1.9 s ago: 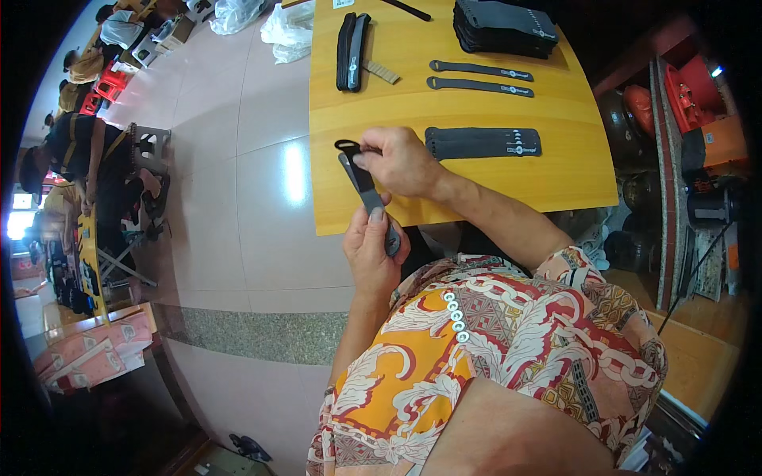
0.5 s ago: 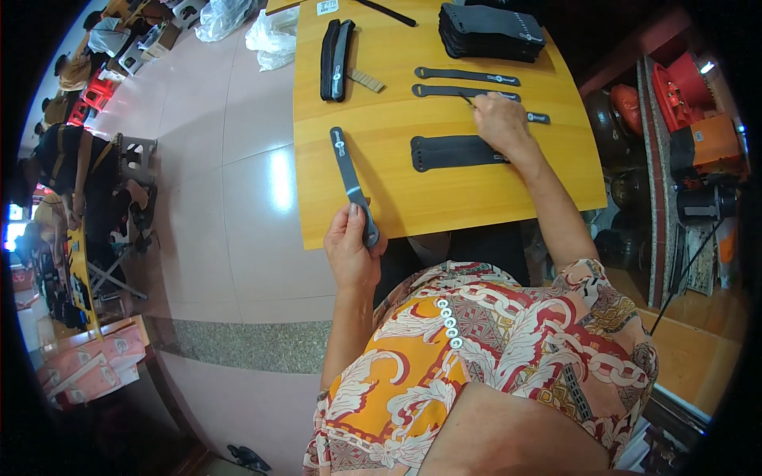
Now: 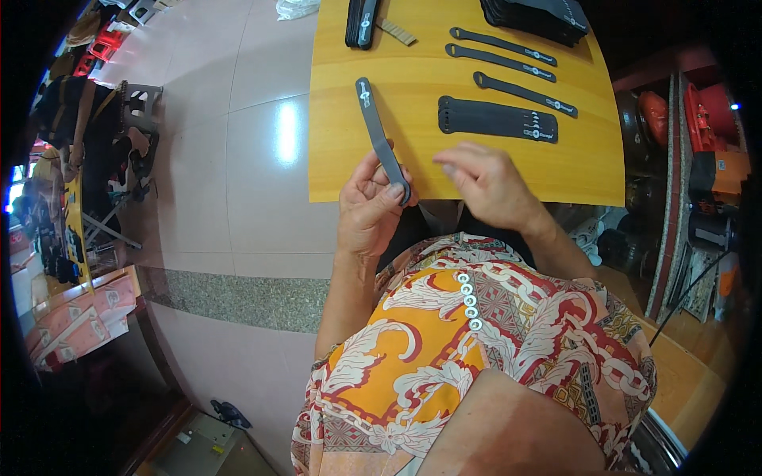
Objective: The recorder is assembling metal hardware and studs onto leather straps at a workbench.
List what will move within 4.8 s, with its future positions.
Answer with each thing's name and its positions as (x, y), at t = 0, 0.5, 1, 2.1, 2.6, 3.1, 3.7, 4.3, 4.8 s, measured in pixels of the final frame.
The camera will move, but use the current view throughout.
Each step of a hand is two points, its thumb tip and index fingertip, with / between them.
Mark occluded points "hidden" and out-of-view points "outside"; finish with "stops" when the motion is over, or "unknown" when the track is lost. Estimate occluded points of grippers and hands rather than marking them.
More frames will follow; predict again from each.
black strap with white logo: (379, 139) (366, 143) (358, 139) (341, 130) (333, 134) (323, 145) (335, 145) (353, 151) (352, 151)
black strap with white logo: (379, 142) (366, 145) (358, 140) (341, 131) (333, 136) (323, 146) (335, 146) (353, 153) (352, 152)
small thin metal pick tool: (439, 163) (415, 189) (416, 186) (414, 188) hidden hidden (407, 179) (414, 169) (415, 186)
left hand: (400, 186)/(391, 145) (395, 181)/(374, 142) (400, 179)/(382, 145) (405, 182)/(401, 166) (403, 177)/(398, 161) (400, 177)/(387, 157) (395, 175)/(385, 149) (404, 186)/(397, 163) (401, 190)/(396, 164)
right hand: (454, 166)/(444, 154) (433, 197)/(423, 186) (432, 195)/(422, 186) (419, 190)/(418, 195) (412, 184)/(411, 188) (409, 184)/(408, 183) (415, 181)/(410, 182) (428, 176)/(424, 171) (426, 189)/(424, 184)

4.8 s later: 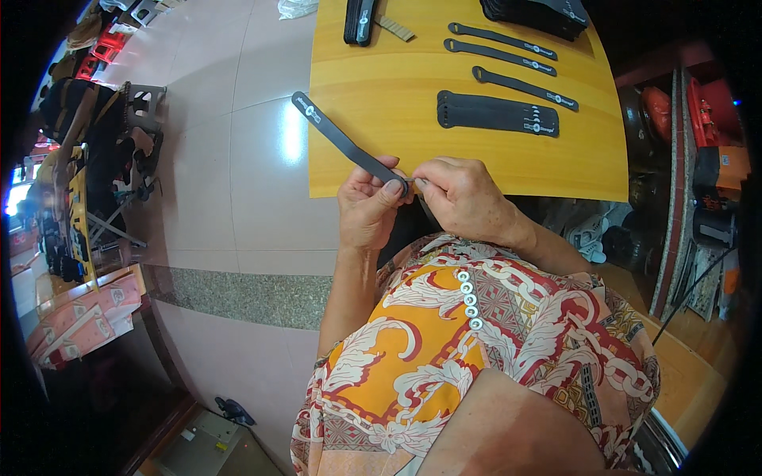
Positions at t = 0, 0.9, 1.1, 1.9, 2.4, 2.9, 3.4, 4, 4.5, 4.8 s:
black strap with white logo: (349, 148) (383, 127) (384, 128) (398, 114) (397, 117) (380, 134) (381, 112) (390, 129) (362, 132) (404, 133)
black strap with white logo: (349, 149) (383, 128) (384, 129) (398, 116) (396, 119) (380, 135) (381, 113) (390, 130) (362, 133) (405, 135)
small thin metal pick tool: (412, 181) (418, 197) (418, 195) (420, 187) (422, 193) (408, 193) (408, 193) (409, 193) hidden hidden
left hand: (398, 185)/(393, 159) (415, 200)/(414, 184) (414, 199)/(412, 185) (412, 152)/(418, 167) (406, 148)/(408, 160) (388, 153)/(385, 153) (407, 151)/(406, 155) (394, 151)/(410, 166) (388, 189)/(378, 178) (386, 194)/(384, 185)
right hand: (423, 184)/(420, 179) (432, 205)/(433, 202) (432, 206)/(432, 204) (428, 196)/(437, 195) (425, 199)/(431, 202) (423, 199)/(409, 179) (421, 197)/(428, 198) (420, 194)/(413, 184) (398, 180)/(388, 179) (398, 186)/(389, 183)

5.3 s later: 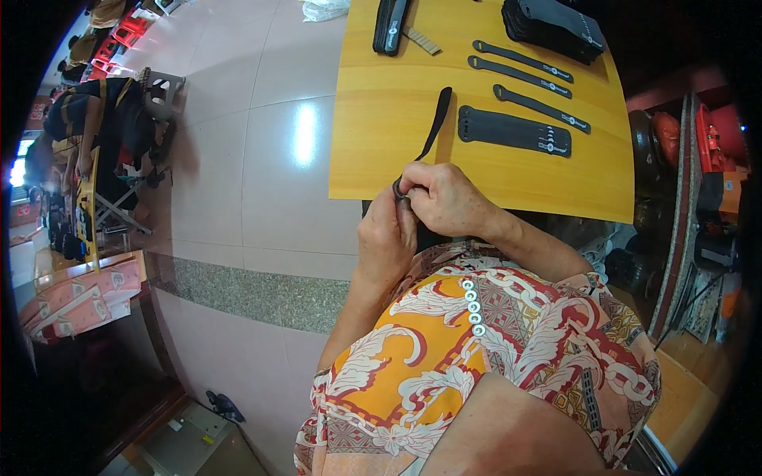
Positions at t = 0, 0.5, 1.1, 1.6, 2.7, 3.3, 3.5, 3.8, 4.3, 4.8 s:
black strap with white logo: (430, 140) (428, 138) (440, 139) (426, 134) (424, 137) (407, 101) (404, 120) (416, 130) (405, 126) (403, 120)
black strap with white logo: (430, 142) (427, 140) (439, 142) (424, 137) (423, 139) (408, 103) (405, 121) (417, 132) (408, 127) (405, 121)
small thin metal pick tool: hidden hidden (405, 194) hidden hidden hidden hidden hidden hidden (410, 147)
left hand: (404, 199)/(403, 189) (401, 196)/(400, 186) (397, 194)/(395, 186) (385, 196)/(388, 188) (385, 183)/(391, 189) (393, 185)/(401, 182) (397, 177)/(395, 169) (384, 177)/(389, 179) (372, 171)/(375, 180) (372, 172)/(377, 167)
right hand: (412, 191)/(404, 189) (411, 187)/(403, 184) (408, 187)/(399, 187) (410, 188)/(399, 189) (404, 184)/(403, 179) (412, 140)/(405, 136) (406, 161)/(399, 159) (400, 172)/(393, 170) (385, 178)/(390, 167) (398, 158)/(393, 140)

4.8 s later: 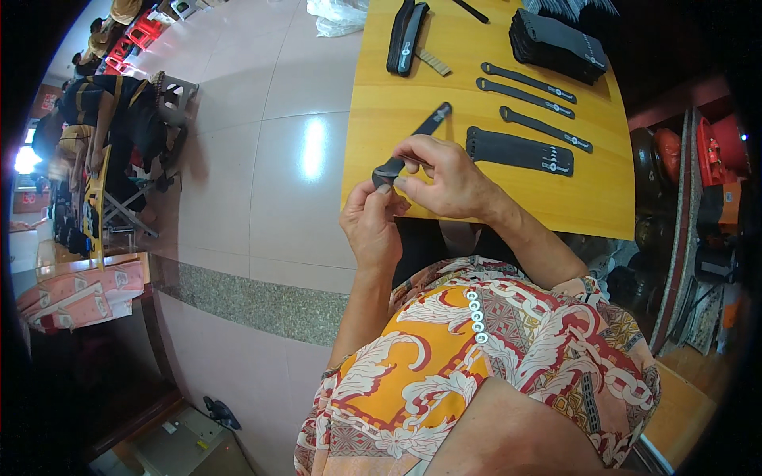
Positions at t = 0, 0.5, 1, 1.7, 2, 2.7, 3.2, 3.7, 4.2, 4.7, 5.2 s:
black strap with white logo: (416, 138) (407, 144) (439, 153) (431, 153) (464, 69) (649, 153) (621, 181) stops
black strap with white logo: (416, 139) (413, 145) (449, 183) (443, 181) (443, 144) (416, 129) (377, 147) (486, 196) (520, 177) (516, 170) (515, 170)
small thin metal pick tool: (420, 164) (433, 185) (456, 113) hidden hidden hidden hidden hidden (567, 181) stops
left hand: (383, 187)/(387, 182) (404, 188)/(415, 191) (453, 209)/(452, 219) (440, 201)/(437, 216) (418, 184)/(425, 195) (376, 169)/(375, 182) (345, 179)/(343, 172) (416, 201)/(421, 189) (454, 171)/(452, 168) (452, 161)/(446, 159) (451, 160)/(446, 160)
right hand: (408, 175)/(404, 157) (425, 185)/(422, 182) (445, 127)/(447, 131) (433, 141)/(439, 137) (488, 31)/(495, 37) (670, 138)/(671, 144) (599, 170)/(603, 162) (527, 201)/(530, 194) (571, 187)/(568, 184) (565, 177)/(564, 179) (565, 175)/(565, 178)

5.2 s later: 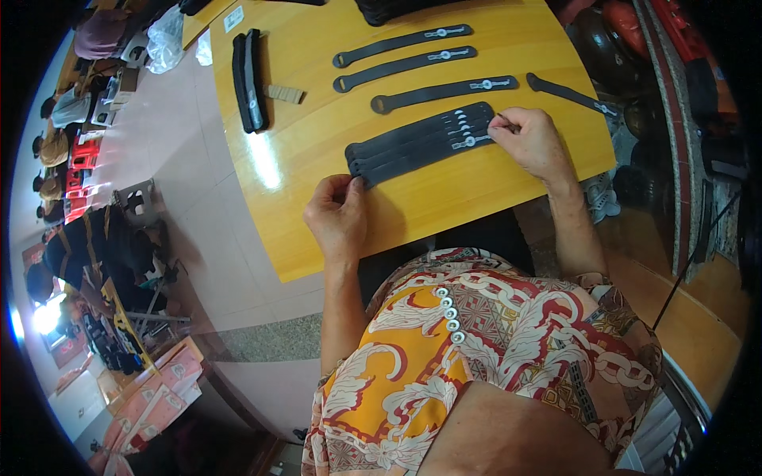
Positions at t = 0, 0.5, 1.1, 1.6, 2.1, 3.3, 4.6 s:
black strap with white logo: (573, 95) (573, 95) (573, 95) (568, 94) (546, 145) (431, 162) (429, 163)
left hand: (354, 181)/(351, 181) (353, 182)/(349, 183) (354, 179)/(342, 186) (336, 192)/(333, 194) (392, 220)/(386, 202) (358, 186)/(360, 186) (355, 184)/(355, 187)
right hand: (493, 128)/(496, 129) (489, 130)/(493, 131) (487, 129)/(497, 121) (535, 93)/(539, 82) (522, 146)/(525, 140) (498, 134)/(498, 133) (493, 133)/(496, 132)

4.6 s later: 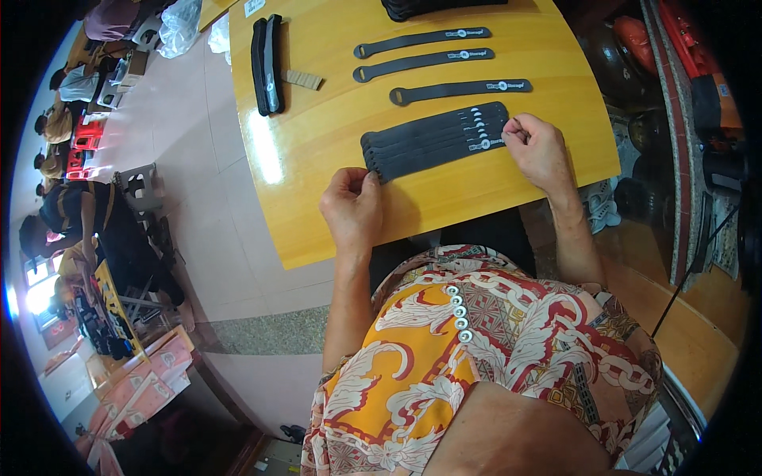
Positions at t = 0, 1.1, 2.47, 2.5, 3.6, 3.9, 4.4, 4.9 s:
black strap with white logo: (460, 88) (460, 86) (450, 162) (449, 161) (443, 166) (443, 165) stops
small thin metal pick tool: (516, 132) hidden (526, 136) (524, 136) (517, 139) (516, 140) (512, 136) (516, 108)
left hand: (367, 174)/(367, 177) (354, 176)/(354, 177) (377, 190)/(378, 187) (376, 187)/(378, 185) (369, 182)/(366, 185) (370, 181)/(368, 186) (372, 179)/(361, 185) (361, 181)/(356, 186)
right hand: (506, 133)/(509, 133) (523, 84)/(536, 82) (517, 141)/(515, 138) (516, 139)/(514, 137) (512, 140)/(515, 142) (512, 141)/(515, 143) (511, 139)/(516, 134) (503, 110)/(503, 109)

